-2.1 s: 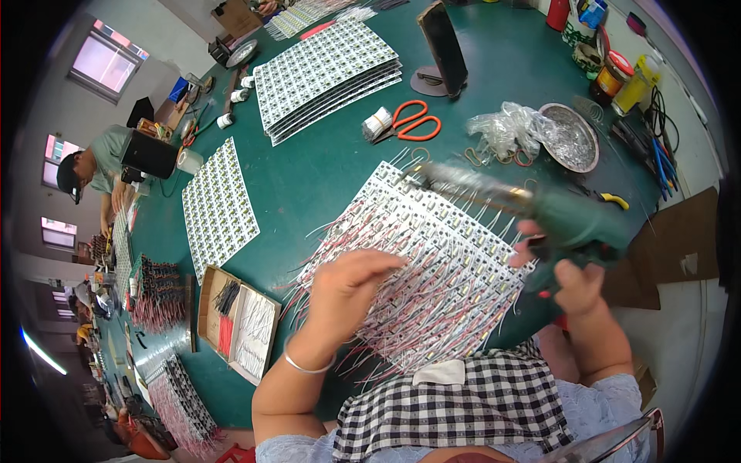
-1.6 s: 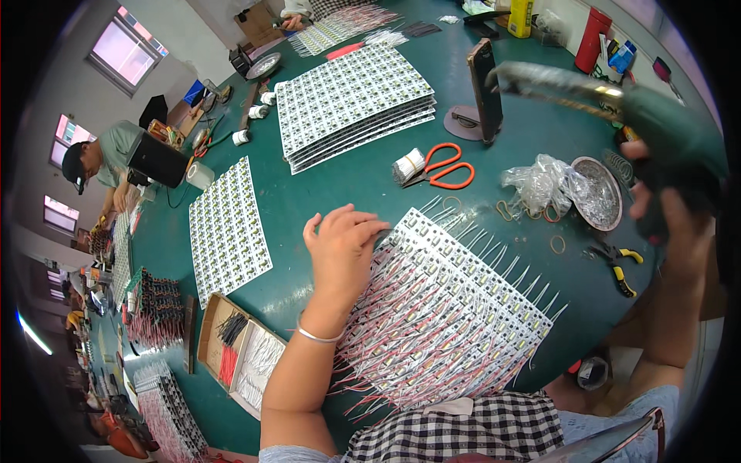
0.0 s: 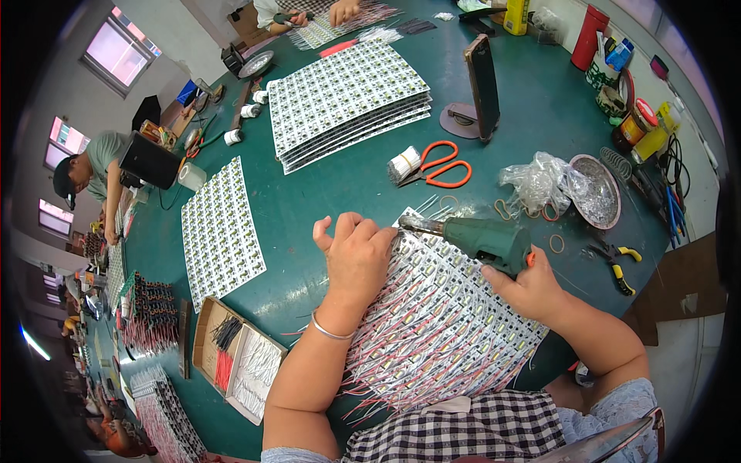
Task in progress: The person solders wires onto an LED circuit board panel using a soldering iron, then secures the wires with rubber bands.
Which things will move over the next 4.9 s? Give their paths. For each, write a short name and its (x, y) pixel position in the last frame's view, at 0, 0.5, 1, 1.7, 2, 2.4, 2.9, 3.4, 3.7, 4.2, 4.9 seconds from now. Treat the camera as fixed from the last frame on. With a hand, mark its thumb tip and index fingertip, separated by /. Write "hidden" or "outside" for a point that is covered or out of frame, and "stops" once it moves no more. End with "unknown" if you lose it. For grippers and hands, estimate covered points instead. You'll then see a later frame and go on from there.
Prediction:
green soldering gun: (482, 240) (502, 231) (509, 235) (499, 252) (495, 255) (516, 250) (532, 257) (509, 268) (507, 267) (507, 265) (531, 256)
left hand: (384, 238)/(392, 235) (385, 235)/(389, 236) (381, 239)/(389, 236) (393, 247)/(403, 246) (392, 246)/(403, 246) (392, 249)/(400, 246) (404, 261)/(413, 253) stops
right hand: (484, 276)/(481, 246) (498, 271)/(498, 244) (506, 274)/(505, 251) (499, 288)/(497, 262) (495, 290)/(496, 258) (510, 287)/(510, 266) (527, 295)/(525, 272) (508, 303)/(508, 275) (504, 302)/(507, 272) (507, 302)/(510, 269) (526, 293)/(525, 271)

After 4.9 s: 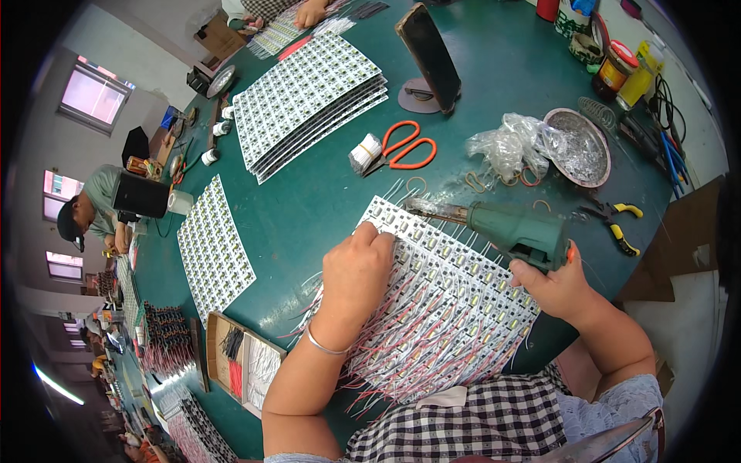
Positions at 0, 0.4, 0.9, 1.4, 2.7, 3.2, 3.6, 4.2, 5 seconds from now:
green soldering gun: (509, 229) (522, 232) (504, 252) (498, 258) (529, 245) (567, 246) (537, 262) (518, 268) (548, 269)
left hand: (382, 250)/(386, 243) (379, 247)/(385, 239) (394, 259)/(399, 248) (395, 258)/(399, 249) (391, 259)/(397, 249) (351, 266)/(359, 258) (397, 268)/(408, 259) (403, 267)/(414, 259) (405, 267)/(417, 260)
right hand: (508, 270)/(507, 246) (520, 273)/(517, 251) (507, 290)/(505, 260) (502, 294)/(501, 258) (523, 288)/(523, 266) (566, 282)/(558, 253) (534, 302)/(533, 276) (520, 306)/(519, 279) (541, 305)/(542, 282)

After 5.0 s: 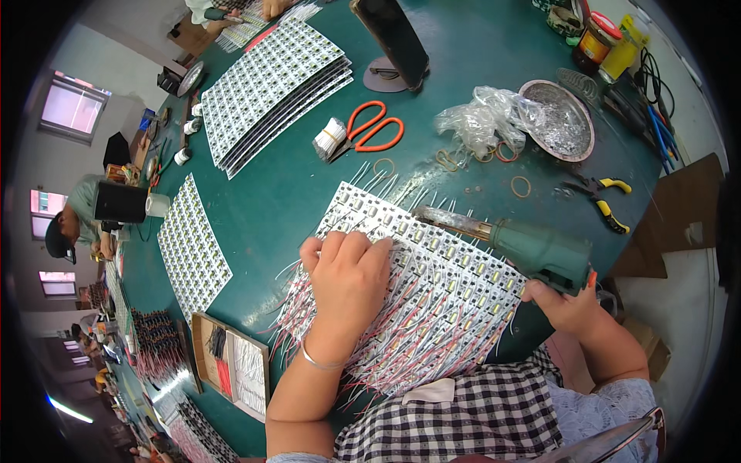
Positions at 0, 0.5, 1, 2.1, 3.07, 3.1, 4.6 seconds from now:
green soldering gun: (530, 250) (513, 264) (514, 265) (536, 276) (552, 276) (555, 275) (561, 305)
left hand: (378, 253)/(389, 246) (390, 263)/(402, 250) (393, 262)/(402, 250) (408, 272)/(417, 261) (405, 272)/(418, 263) (404, 272)/(419, 263) (419, 277)/(433, 267)
right hand: (525, 289)/(524, 264) (513, 301)/(513, 276) (515, 303)/(517, 274) (534, 313)/(532, 286) (543, 315)/(543, 283) (545, 316)/(545, 284) (550, 335)/(545, 315)

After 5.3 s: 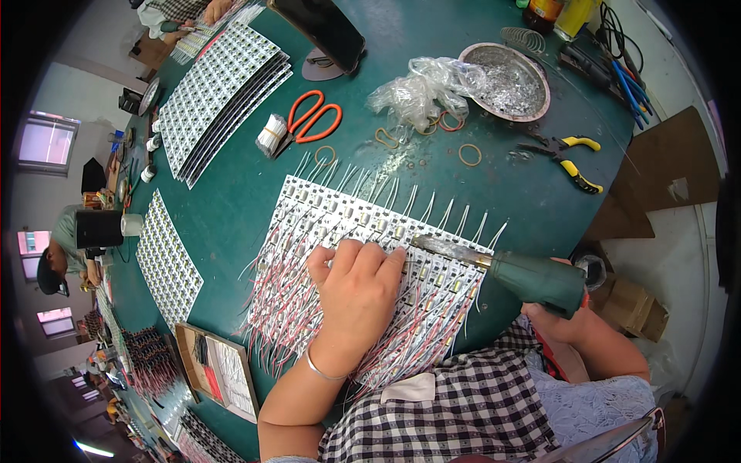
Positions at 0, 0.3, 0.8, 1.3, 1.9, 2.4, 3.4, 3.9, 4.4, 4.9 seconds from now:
green soldering gun: (526, 275) (519, 278) (554, 280) (560, 291) (554, 283) (554, 290) (535, 295) (543, 292) (536, 288) (552, 271)
left hand: (388, 270)/(400, 254) (389, 269)/(398, 255) (390, 267)/(399, 256) (390, 270)/(398, 258) (385, 268)/(387, 263) (402, 286)/(413, 276) (409, 285)/(418, 275) (408, 285)/(417, 275) unknown
right hand: (523, 308)/(521, 279) (516, 309)/(516, 276) (546, 313)/(529, 287) (550, 317)/(538, 291) (548, 311)/(532, 282) (542, 314)/(532, 287) (522, 325)/(521, 302) (533, 314)/(530, 302) (526, 318)/(525, 294) (541, 303)/(533, 276)

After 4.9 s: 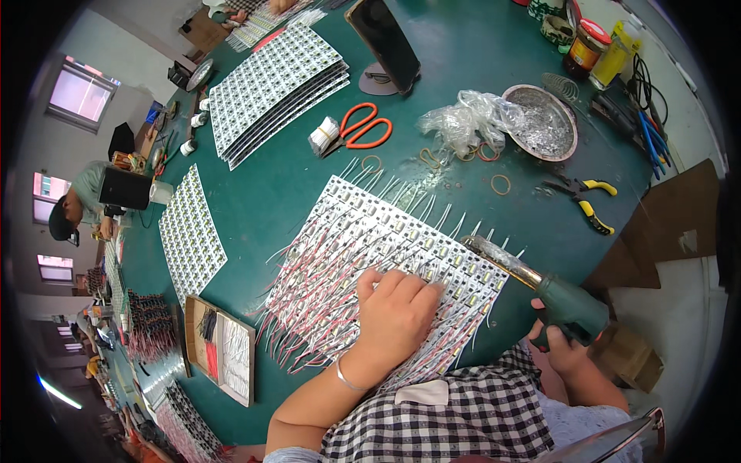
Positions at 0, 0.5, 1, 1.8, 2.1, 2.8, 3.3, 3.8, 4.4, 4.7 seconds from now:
green soldering gun: (560, 300) (568, 295) (572, 290) (568, 330) (556, 331) (546, 336) (561, 321) (580, 281) (564, 315) (574, 310)
left hand: (429, 299)/(438, 293) (390, 274)/(391, 256) (379, 274)/(381, 268) (441, 294)/(449, 289) (444, 299)/(450, 294) (446, 297)/(449, 294) (437, 300)/(441, 294) (250, 320)/(247, 315) (206, 319)/(203, 317) (201, 312)/(198, 309)
right hand: (546, 328)/(542, 302) (554, 323)/(554, 294) (556, 318)/(556, 289) (549, 352)/(547, 335) (542, 352)/(540, 334) (536, 351)/(532, 337) (544, 340)/(541, 322) (569, 315)/(565, 286) (545, 337)/(542, 322) (555, 333)/(556, 305)

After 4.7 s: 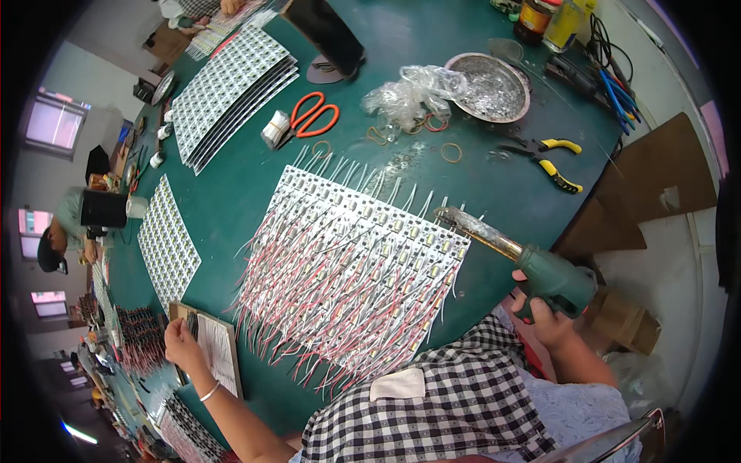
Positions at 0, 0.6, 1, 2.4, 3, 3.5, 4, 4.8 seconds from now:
green soldering gun: (546, 273) (556, 292) (541, 298) (556, 279) (553, 238) (542, 233) (543, 247) (524, 260)
left hand: (183, 322)/(180, 320) (416, 276)/(424, 270) (423, 272)/(426, 267) (371, 305)/(373, 301) (186, 328)/(186, 330) (196, 353)/(195, 351) (233, 337)/(224, 325) (227, 336)/(221, 335)
right hand: (529, 298)/(526, 270) (536, 312)/(533, 298) (531, 314)/(527, 302) (536, 306)/(529, 283) (548, 280)/(536, 250) (542, 273)/(527, 243) (539, 282)/(526, 251) (517, 298)/(511, 256)

